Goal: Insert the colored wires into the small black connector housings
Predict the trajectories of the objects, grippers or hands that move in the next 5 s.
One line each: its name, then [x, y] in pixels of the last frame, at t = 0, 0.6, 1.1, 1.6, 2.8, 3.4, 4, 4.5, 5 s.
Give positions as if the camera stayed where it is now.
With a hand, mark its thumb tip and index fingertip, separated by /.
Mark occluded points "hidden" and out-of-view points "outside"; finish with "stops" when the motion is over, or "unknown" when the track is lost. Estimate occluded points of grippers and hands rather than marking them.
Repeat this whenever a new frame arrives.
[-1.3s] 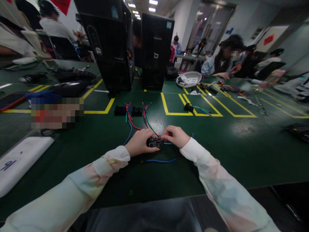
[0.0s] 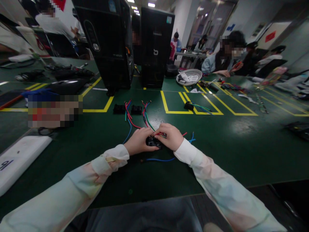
right hand: [156, 136]/[155, 136] [156, 137]/[155, 138] [156, 137]/[155, 138] [156, 139]/[157, 140] [155, 137]/[157, 140] [161, 126]/[161, 131] [160, 133]/[160, 137] [156, 141]/[156, 139] [165, 130]/[165, 131]

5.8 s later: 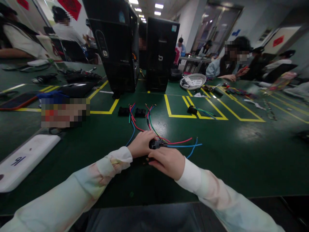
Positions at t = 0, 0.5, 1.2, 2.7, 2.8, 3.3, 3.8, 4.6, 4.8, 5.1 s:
red wire with brass terminal: [169, 156] [166, 170] stops
right hand: [151, 163]/[150, 158] [166, 139]/[163, 138] [169, 147]/[168, 149] [168, 144]/[168, 145] [168, 144]/[168, 146] [168, 144]/[169, 147] [169, 145]/[170, 146] [170, 144]/[171, 146] stops

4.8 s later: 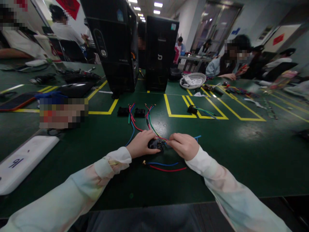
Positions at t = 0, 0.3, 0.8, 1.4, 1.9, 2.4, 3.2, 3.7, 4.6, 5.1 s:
right hand: [170, 143]/[169, 144] [169, 143]/[169, 145] [170, 143]/[168, 143] [169, 145]/[169, 147] [169, 144]/[172, 144] [170, 145]/[166, 144] [171, 146]/[168, 145] [170, 148]/[170, 150] [171, 149]/[170, 150] [173, 144]/[169, 145]

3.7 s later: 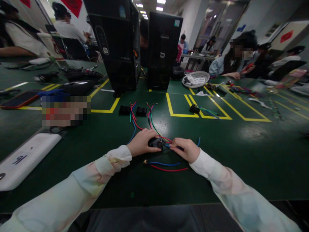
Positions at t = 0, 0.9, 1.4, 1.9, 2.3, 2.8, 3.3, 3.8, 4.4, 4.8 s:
right hand: [172, 148]/[172, 150] [173, 149]/[171, 150] [175, 144]/[171, 145] [174, 147]/[175, 148] [173, 143]/[177, 138] [182, 145]/[179, 147] [171, 149]/[170, 151] [171, 146]/[168, 147] [171, 146]/[170, 149] [171, 148]/[169, 150]

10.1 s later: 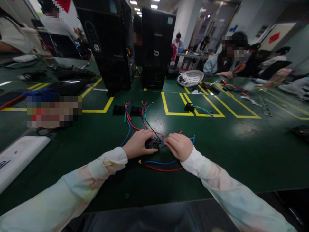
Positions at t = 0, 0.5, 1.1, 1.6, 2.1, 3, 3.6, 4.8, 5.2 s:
right hand: [165, 143]/[165, 143] [165, 145]/[166, 148] [165, 142]/[165, 144] [166, 145]/[167, 147] [165, 143]/[167, 144] [165, 143]/[166, 143] [165, 142]/[165, 142] [167, 146]/[168, 146] [167, 147]/[169, 149]

